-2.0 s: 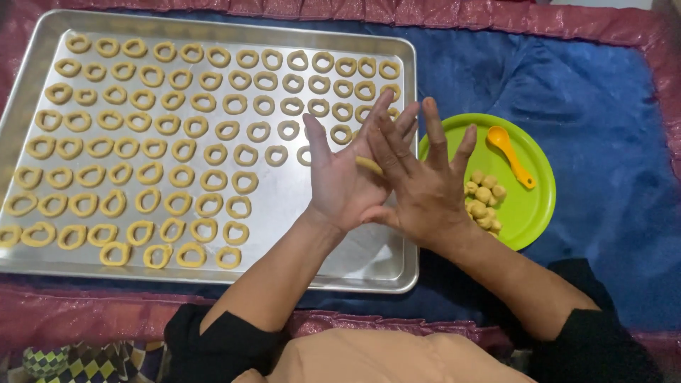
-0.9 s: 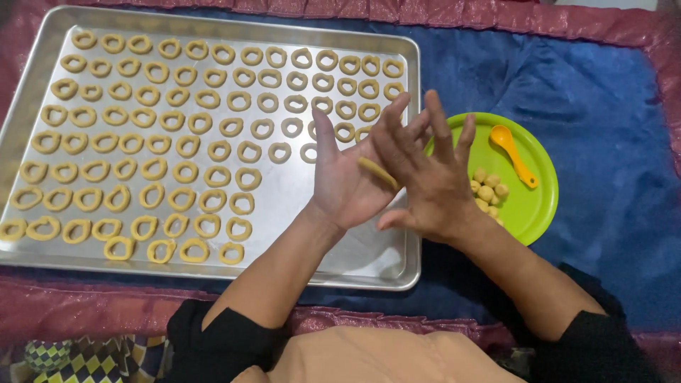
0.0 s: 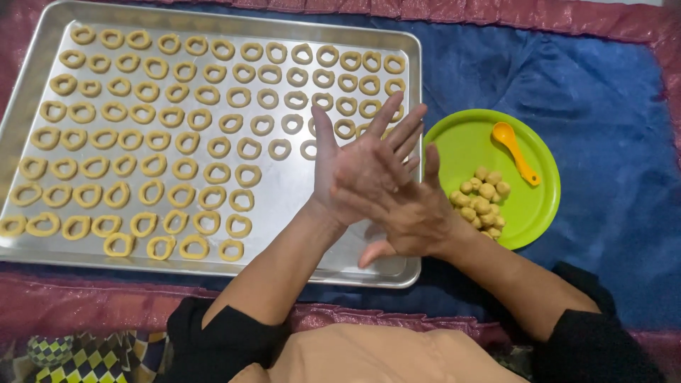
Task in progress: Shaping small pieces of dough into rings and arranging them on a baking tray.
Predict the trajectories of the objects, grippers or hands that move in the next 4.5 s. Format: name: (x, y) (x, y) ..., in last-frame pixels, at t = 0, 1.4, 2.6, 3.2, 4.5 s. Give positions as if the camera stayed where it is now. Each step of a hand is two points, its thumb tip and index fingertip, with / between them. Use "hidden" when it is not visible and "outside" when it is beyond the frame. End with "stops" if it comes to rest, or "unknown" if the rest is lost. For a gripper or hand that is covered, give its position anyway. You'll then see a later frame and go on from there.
yellow dough piece: hidden (369, 167) hidden (381, 175) (413, 131)
left hand: (314, 105)/(399, 95) (317, 105)/(409, 93) (319, 104)/(408, 92) (326, 107)/(420, 106) (391, 125)/(389, 117)
right hand: (352, 267)/(330, 190) (359, 225)/(362, 129) (348, 266)/(336, 183) (401, 199)/(382, 122) (431, 130)/(426, 115)

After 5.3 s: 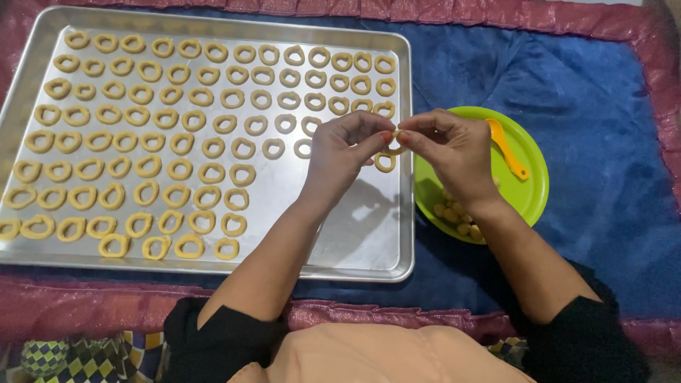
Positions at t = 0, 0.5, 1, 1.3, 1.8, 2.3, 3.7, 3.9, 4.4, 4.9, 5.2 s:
yellow dough piece: (395, 144) (314, 155) (284, 173) (284, 171) (273, 178) stops
yellow dough piece: hidden hidden hidden hidden hidden hidden (358, 156) (356, 160) (349, 168) stops
left hand: (387, 138)/(392, 128) (311, 153)/(307, 135) (274, 170)/(274, 155) (276, 165)/(275, 155) (371, 141)/(367, 126) (426, 166)/(427, 153) (289, 116)/(374, 88) (288, 114)/(370, 87) (292, 115)/(375, 89) (298, 118)/(383, 97) (295, 114)/(375, 96)
right hand: (397, 136)/(402, 124) (320, 153)/(324, 144) (292, 164)/(291, 158) (296, 159)/(291, 156) (445, 188)/(452, 187) (456, 191)/(466, 190) (346, 222)/(357, 138) (334, 230)/(342, 150) (340, 234)/(347, 149) (354, 263)/(338, 177) (341, 267)/(332, 187)

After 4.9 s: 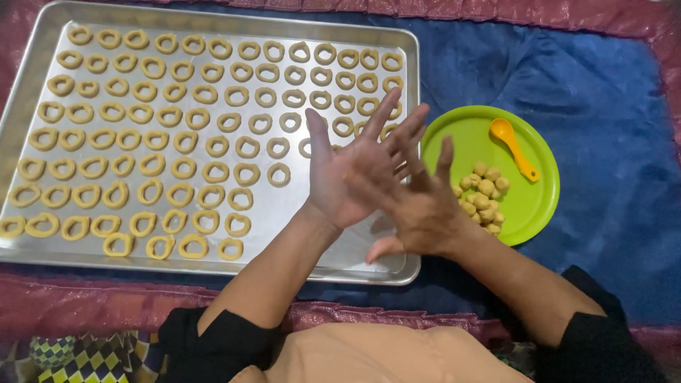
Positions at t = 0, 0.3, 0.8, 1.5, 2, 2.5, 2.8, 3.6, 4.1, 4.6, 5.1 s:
yellow dough piece: (357, 166) (355, 167) (352, 169) (352, 172) (360, 175) (368, 179) (374, 181) (360, 171) (351, 165) (370, 167) (391, 169)
left hand: (307, 112)/(397, 91) (305, 108)/(389, 91) (302, 111)/(391, 93) (305, 114)/(396, 95) (312, 109)/(395, 96) (308, 115)/(397, 98) (313, 109)/(412, 98) (312, 112)/(399, 99) (309, 108)/(400, 94) (310, 109)/(401, 95) (374, 120)/(426, 133)
right hand: (362, 262)/(347, 174) (349, 264)/(341, 184) (350, 236)/(350, 152) (353, 246)/(348, 158) (350, 279)/(336, 191) (354, 246)/(351, 157) (380, 216)/(387, 115) (343, 259)/(336, 175) (349, 242)/(353, 152) (344, 244)/(349, 160) (397, 156)/(402, 150)

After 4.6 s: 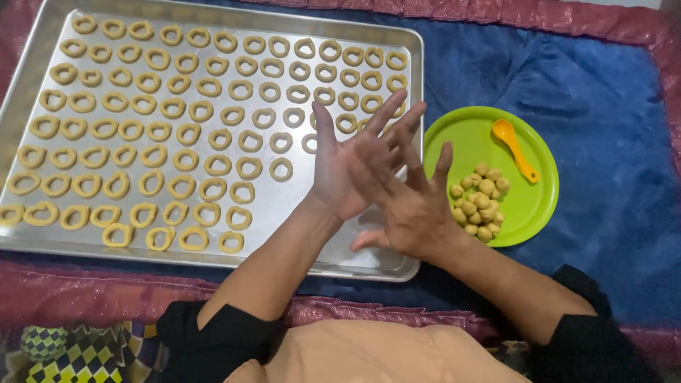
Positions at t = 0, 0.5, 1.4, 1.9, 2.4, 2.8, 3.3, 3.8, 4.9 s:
yellow dough piece: (373, 165) (396, 167) (405, 143) (400, 151) (319, 164) (312, 169) (306, 169) stops
left hand: (312, 106)/(405, 94) (377, 119)/(429, 132) (393, 131)/(387, 124) (400, 144)/(399, 142) (316, 157)/(318, 138) (307, 158)/(306, 147) (319, 135)/(313, 117) (381, 107)/(404, 99) (298, 112)/(383, 85)
right hand: (345, 242)/(351, 158) (399, 155)/(405, 149) (422, 137)/(420, 127) (402, 152)/(406, 138) (333, 160)/(333, 152) (325, 159)/(323, 156) (414, 146)/(408, 139) (446, 175)/(445, 169) (344, 241)/(351, 161)

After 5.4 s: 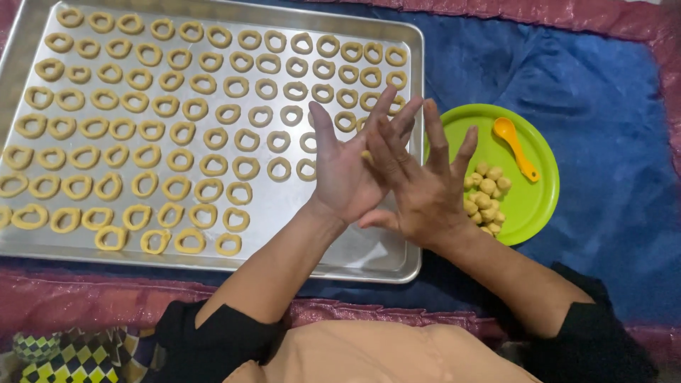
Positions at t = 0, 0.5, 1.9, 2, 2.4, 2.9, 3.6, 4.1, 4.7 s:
yellow dough piece: (367, 157) (359, 156) (373, 161) (380, 170) hidden hidden hidden (384, 164) (366, 158)
left hand: (308, 108)/(396, 89) (304, 101)/(396, 83) (307, 104)/(399, 91) (309, 103)/(410, 92) (309, 109)/(398, 94) (310, 105)/(397, 90) (312, 108)/(400, 93) (314, 107)/(419, 102) (310, 108)/(410, 93)
right hand: (351, 222)/(364, 136) (348, 226)/(353, 142) (362, 222)/(367, 127) (377, 219)/(382, 117) (349, 251)/(345, 161) (345, 257)/(335, 175) (346, 241)/(338, 156) (364, 225)/(378, 123) (352, 229)/(364, 130)

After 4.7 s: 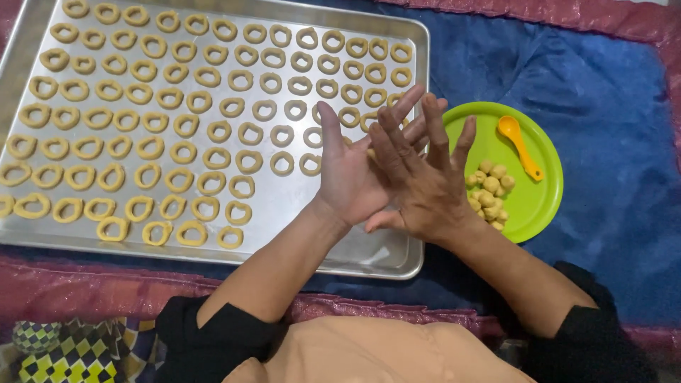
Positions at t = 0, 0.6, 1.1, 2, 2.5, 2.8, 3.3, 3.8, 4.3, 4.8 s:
yellow dough piece: (372, 155) (367, 159) (383, 166) (360, 156) (386, 165) (406, 155) (391, 131) (398, 133) (388, 137) (350, 161)
left hand: (317, 103)/(418, 91) (318, 102)/(419, 88) (319, 102)/(429, 98) (310, 102)/(416, 88) (337, 106)/(435, 104) (408, 129)/(427, 139) (390, 104)/(391, 102) (379, 122)/(379, 109) (378, 133)/(384, 124) (346, 155)/(349, 142)
right hand: (357, 226)/(371, 127) (356, 227)/(361, 138) (372, 225)/(378, 124) (357, 235)/(360, 140) (378, 186)/(377, 140) (416, 138)/(418, 129) (389, 158)/(400, 127) (427, 129)/(417, 114) (400, 130)/(402, 116) (358, 157)/(360, 151)

